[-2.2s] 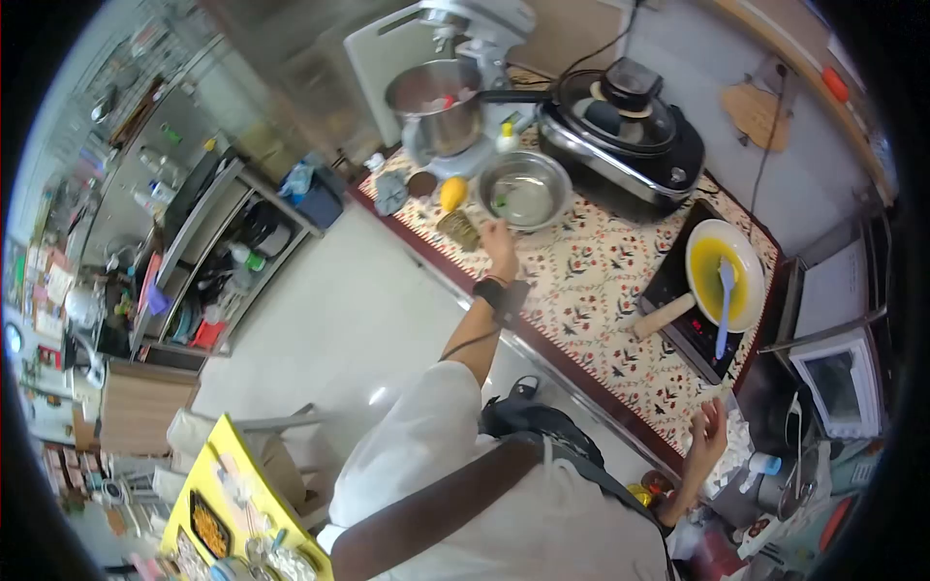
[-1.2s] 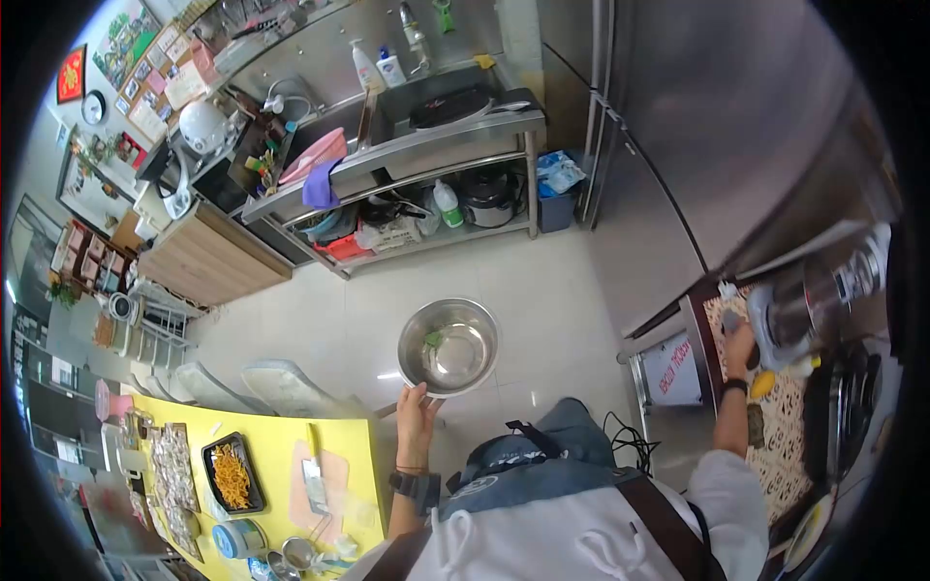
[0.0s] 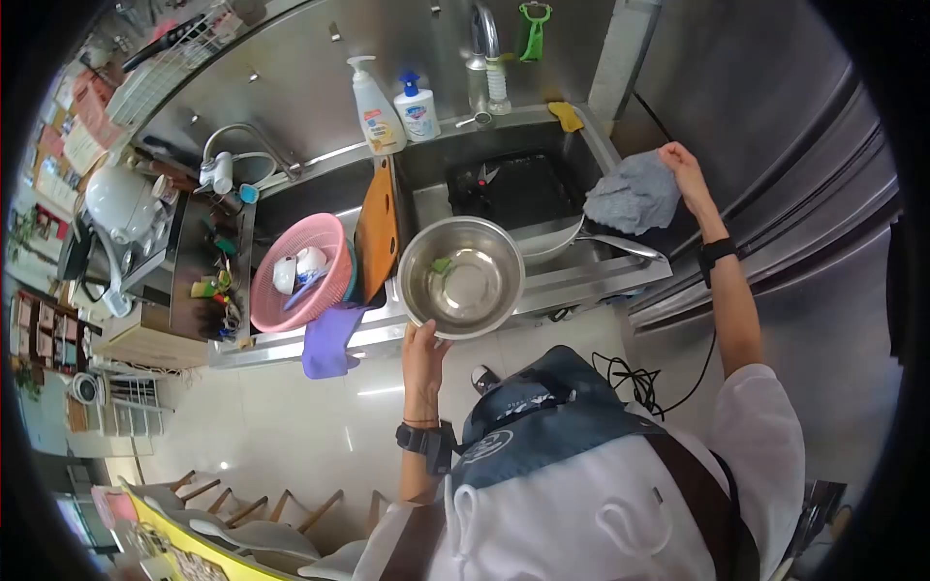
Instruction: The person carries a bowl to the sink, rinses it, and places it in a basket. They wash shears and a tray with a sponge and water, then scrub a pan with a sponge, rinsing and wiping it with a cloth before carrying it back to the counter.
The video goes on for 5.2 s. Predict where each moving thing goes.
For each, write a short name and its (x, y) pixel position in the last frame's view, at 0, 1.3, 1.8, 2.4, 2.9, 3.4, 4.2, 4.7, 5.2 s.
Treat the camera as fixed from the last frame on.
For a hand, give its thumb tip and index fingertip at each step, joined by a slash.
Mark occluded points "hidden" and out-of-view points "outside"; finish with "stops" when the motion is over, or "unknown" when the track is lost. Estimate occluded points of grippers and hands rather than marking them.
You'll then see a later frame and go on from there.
stainless steel bowl: (461, 277) (496, 184) (497, 177) (505, 165) (537, 116) (498, 179) (455, 160) (461, 155) (496, 162)
gray cloth: (634, 195) hidden (621, 212) stops
left hand: (430, 323)/(428, 313) (465, 204)/(467, 207) (476, 194)/(476, 197) (476, 193)/(471, 196) (490, 157)/(488, 167) (465, 195)/(465, 207) (479, 188)/(479, 184) (452, 181)/(451, 183) (465, 190)/(453, 180)
right hand: (660, 151)/(661, 157) (480, 126)/(459, 119) (493, 126)/(487, 138) (544, 154)/(547, 150) (567, 117)/(565, 106) (534, 162)/(537, 159) (466, 118)/(458, 110) (510, 145)/(505, 136) (543, 148)/(535, 138)

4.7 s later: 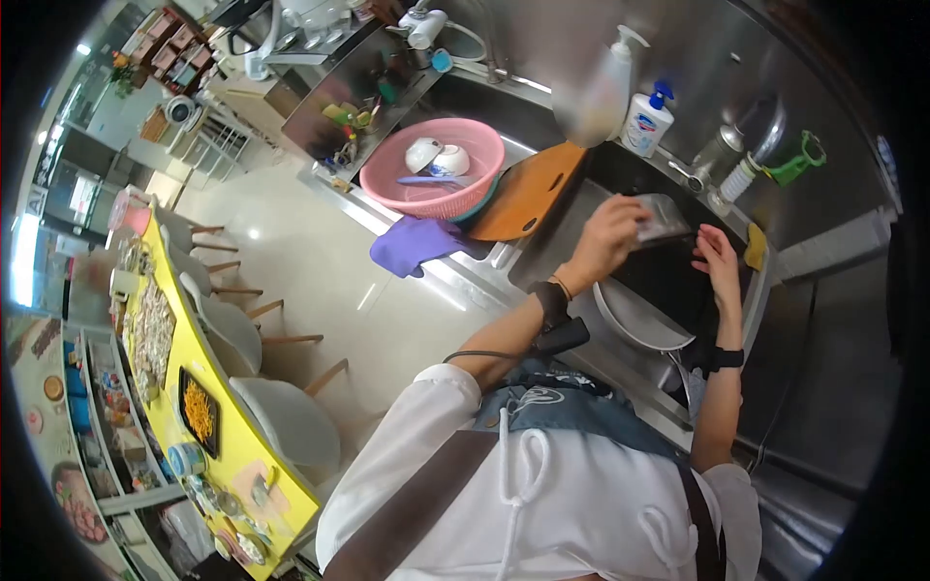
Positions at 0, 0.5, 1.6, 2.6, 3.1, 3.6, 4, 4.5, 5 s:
stainless steel bowl: (657, 221) (676, 249) (440, 148) stops
black-handled kitchen shears: hidden hidden (652, 219) (665, 227) (658, 283) (647, 249) (641, 237) (650, 245) (652, 247)
steel wool scourer: hidden hidden hidden hidden hidden hidden hidden (700, 238) (663, 223)
left hand: (629, 232)/(626, 235) (631, 246)/(630, 230) (416, 157)/(422, 159) (615, 238)/(612, 227) (640, 272)/(640, 278) (625, 252)/(628, 260) (630, 240)/(628, 251) (641, 247)/(640, 255) (646, 253)/(641, 262)
right hand: (699, 240)/(701, 227) (719, 277)/(722, 261) (668, 356)/(680, 346) (647, 247)/(657, 250) (735, 268)/(733, 266) (708, 276)/(705, 270) (716, 275)/(708, 278) (711, 225)/(710, 234) (663, 230)/(668, 225)

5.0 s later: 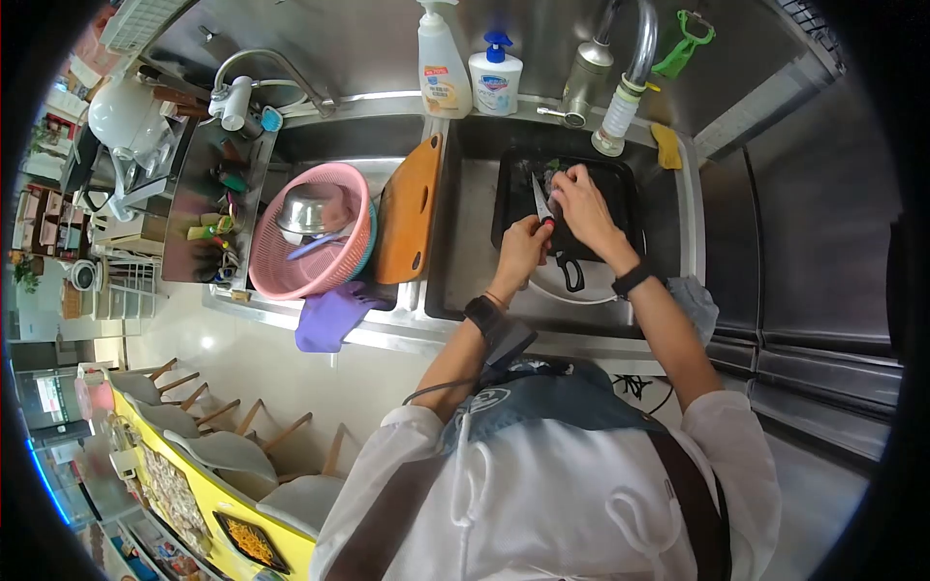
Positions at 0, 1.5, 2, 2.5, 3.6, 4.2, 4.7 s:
black-handled kitchen shears: (549, 227) (549, 233) (531, 222) (523, 222) (520, 223) (553, 248) (549, 269)
steel wool scourer: (554, 186) (582, 164) (546, 190) (576, 182) (551, 186) (554, 184) (539, 230)
left hand: (549, 225)/(548, 236) (547, 232)/(547, 244) (531, 226)/(526, 232) (522, 228)/(515, 231) (528, 231)/(515, 236) (547, 241)/(533, 252) (544, 253)/(527, 263)
right hand: (557, 193)/(561, 185) (578, 171)/(585, 165) (551, 199)/(552, 182) (571, 183)/(573, 175) (555, 195)/(557, 189) (558, 203)/(557, 191) (548, 236)/(545, 225)

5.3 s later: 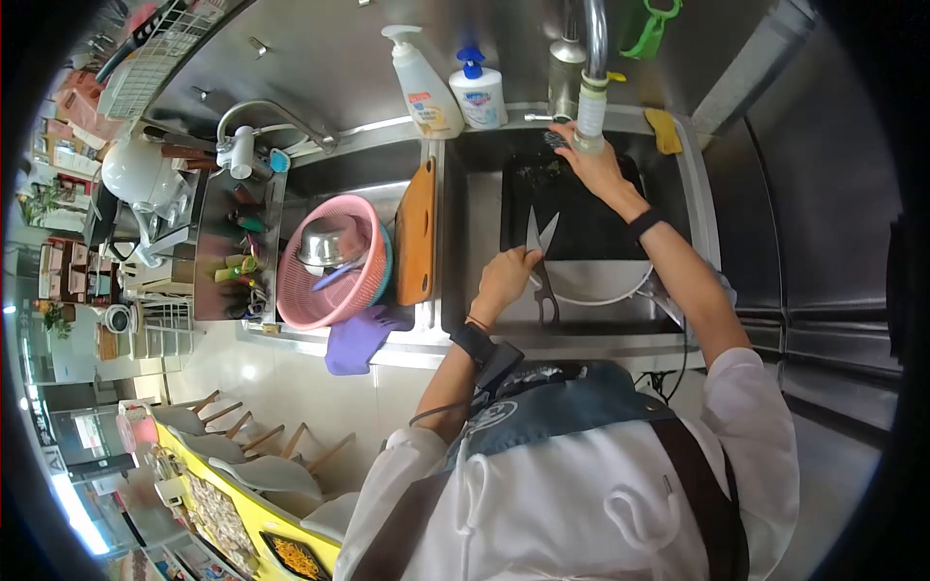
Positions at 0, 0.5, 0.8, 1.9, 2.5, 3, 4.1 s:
black-handled kitchen shears: (539, 259) (567, 227) (577, 232) (573, 258) (540, 227) (550, 242) (566, 220)
steel wool scourer: (557, 139) (562, 141) (566, 142) (580, 216) (608, 185) (619, 188) (639, 177)
left hand: (539, 251)/(525, 262) (565, 217)/(556, 237) (578, 215)/(569, 239) (571, 241)/(554, 251) (547, 224)/(539, 236) (551, 217)/(560, 241) (565, 228)/(559, 223)
right hand: (563, 153)/(555, 131) (550, 130)/(538, 121) (571, 152)/(563, 135) (582, 222)/(581, 210) (597, 185)/(600, 172) (608, 187)/(611, 177) (634, 169)/(638, 160)

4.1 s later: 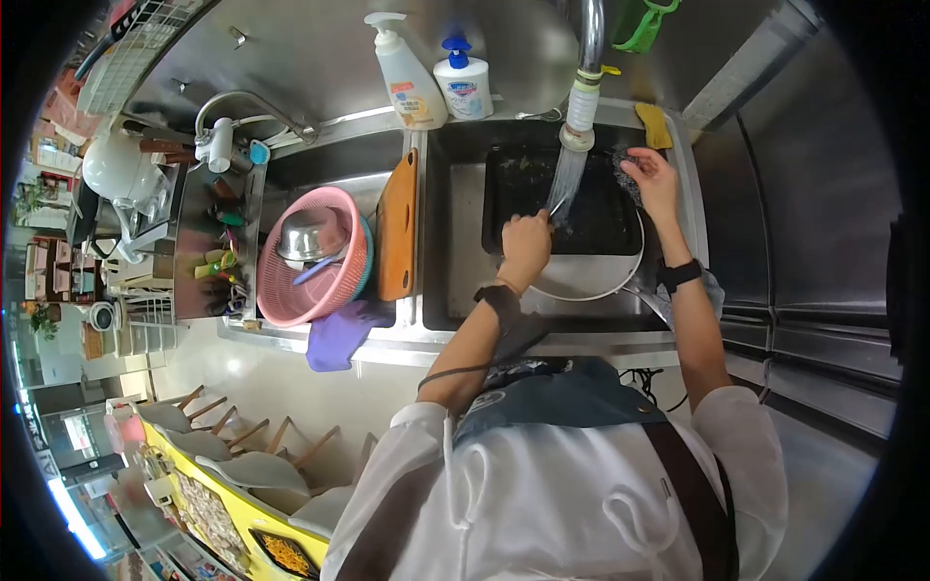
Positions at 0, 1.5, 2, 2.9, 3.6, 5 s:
black-handled kitchen shears: (552, 215) (320, 271) stops
steel wool scourer: (628, 173) (716, 289) (678, 320) (689, 232) (685, 326) (689, 268)
black baking tray: (562, 200) (609, 220) (559, 250) (581, 185) (556, 251) (578, 236)
left hand: (550, 223)/(544, 218) (360, 282)/(380, 277) (488, 244)/(489, 244) (500, 216)/(502, 212) (466, 229)/(458, 234) (458, 235)/(470, 233)
right hand: (623, 165)/(628, 155) (706, 248)/(695, 235) (655, 292)/(657, 289) (673, 231)/(678, 223) (655, 303)/(659, 292) (699, 242)/(700, 239)

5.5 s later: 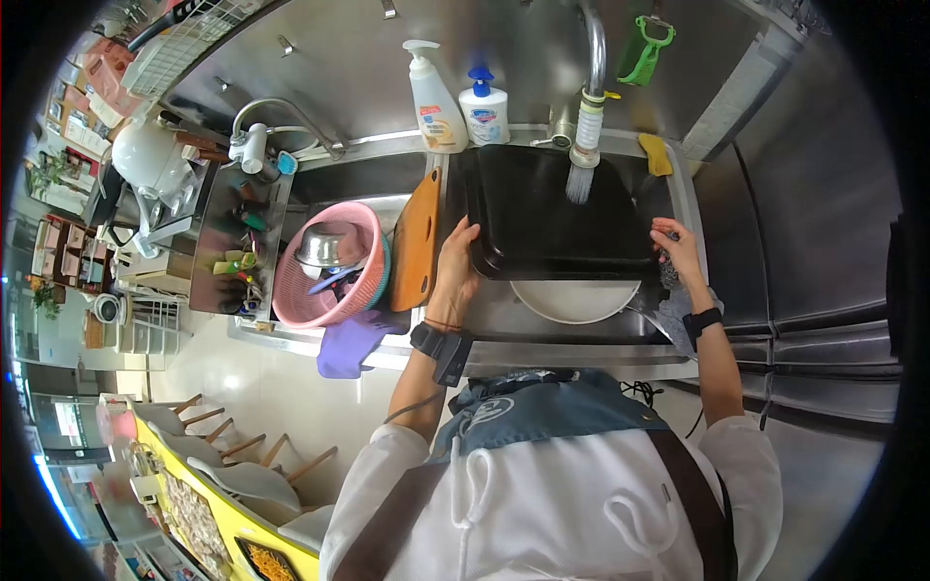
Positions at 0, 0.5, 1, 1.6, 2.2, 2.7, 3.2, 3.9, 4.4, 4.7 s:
steel wool scourer: (667, 264) (661, 276) (578, 300) (452, 306) (622, 264) (725, 246) (695, 292) (721, 222) (658, 185) (658, 185)
black baking tray: (562, 215) (531, 214) (426, 234) (433, 226) (422, 237) stops
white frying pan: (575, 290) (575, 290) (575, 290) (575, 290) (575, 290) (587, 256) (625, 242) (620, 236) (574, 218) (583, 215)
yellow sponge: (655, 154) (655, 154) (655, 154) (655, 154) (655, 154) (655, 154) (655, 154) (655, 154) (649, 142) (638, 162)
left hand: (478, 223)/(479, 208) (490, 209)/(474, 180) (303, 270)/(310, 244) (365, 282)/(388, 276) (377, 295)/(385, 283) (640, 303)/(644, 316) (587, 252)/(589, 263) (551, 299)/(556, 306) (543, 318)/(535, 328) (546, 328)/(538, 337)
right hand: (654, 232)/(655, 221) (637, 245)/(638, 236) (576, 250)/(546, 260) (442, 233)/(441, 225) (602, 253)/(605, 242) (713, 241)/(705, 214) (682, 300)/(669, 285) (687, 200)/(678, 185) (637, 163)/(639, 139) (648, 172)/(642, 159)

